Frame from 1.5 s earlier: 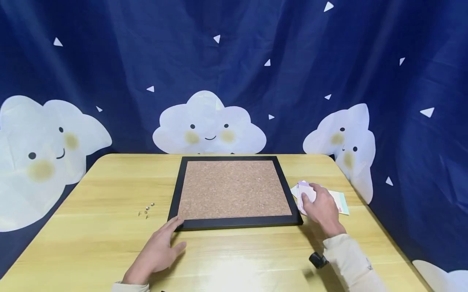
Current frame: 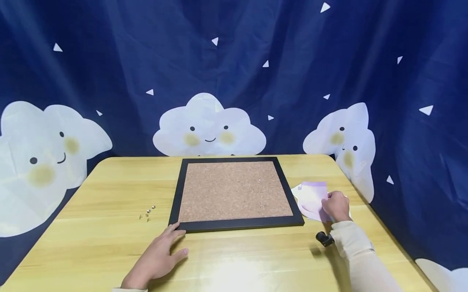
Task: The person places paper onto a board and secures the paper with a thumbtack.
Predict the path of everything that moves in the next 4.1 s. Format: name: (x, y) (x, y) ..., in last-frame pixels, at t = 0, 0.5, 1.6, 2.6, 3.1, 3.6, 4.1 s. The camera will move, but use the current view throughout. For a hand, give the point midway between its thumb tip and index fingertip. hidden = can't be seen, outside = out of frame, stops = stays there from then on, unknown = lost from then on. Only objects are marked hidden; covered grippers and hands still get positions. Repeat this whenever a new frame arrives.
white note paper with purple top strip: (314, 198) (313, 190) (300, 188) (290, 189) (287, 192) (283, 194) (280, 196)
right hand: (327, 203) (326, 194) (312, 189) (301, 190) (297, 192) (294, 195) (291, 198)

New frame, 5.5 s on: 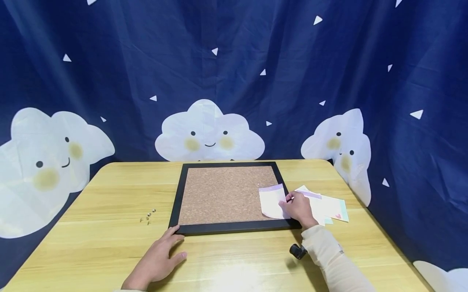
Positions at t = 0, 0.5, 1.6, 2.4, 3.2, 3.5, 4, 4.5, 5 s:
left hand: (185, 247) (185, 248) (185, 248) (171, 230) (148, 229) (147, 226) (146, 226) (154, 223) (160, 219)

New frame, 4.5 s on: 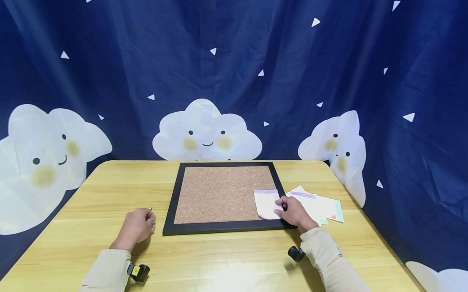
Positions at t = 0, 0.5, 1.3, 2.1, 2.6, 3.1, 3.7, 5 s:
small metal thumbtack: hidden hidden hidden hidden hidden (192, 205) (198, 205) (210, 203)
left hand: (150, 221) (156, 218) (168, 218) (176, 211) (182, 209) (188, 204) (195, 204) (209, 204)

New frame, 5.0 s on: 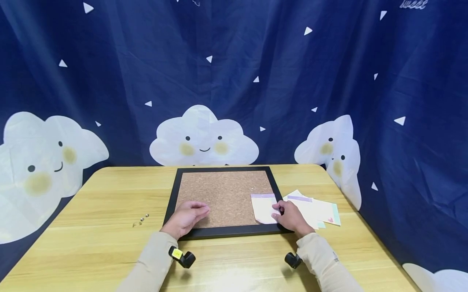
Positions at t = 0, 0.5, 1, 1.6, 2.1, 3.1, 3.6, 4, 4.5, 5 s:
small metal thumbtack: (208, 208) (215, 205) (221, 205) (231, 204) (242, 203) (254, 199) (257, 198) (261, 199) (264, 198) (265, 198)
left hand: (206, 209) (213, 206) (221, 207) (231, 207) (243, 205) (253, 201) (255, 200) (260, 199) (264, 200) (265, 199)

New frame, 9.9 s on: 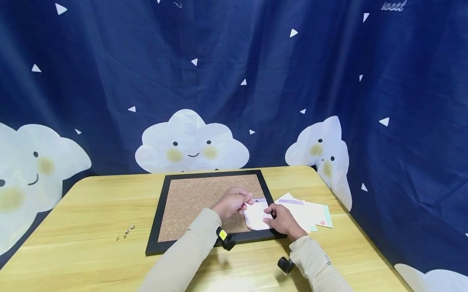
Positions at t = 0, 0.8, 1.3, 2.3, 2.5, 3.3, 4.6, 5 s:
left hand: (251, 199) (204, 210) (171, 219) unknown
right hand: (264, 218) (264, 218) (264, 218) (264, 217) (265, 216) (300, 221) (304, 220) (305, 218)

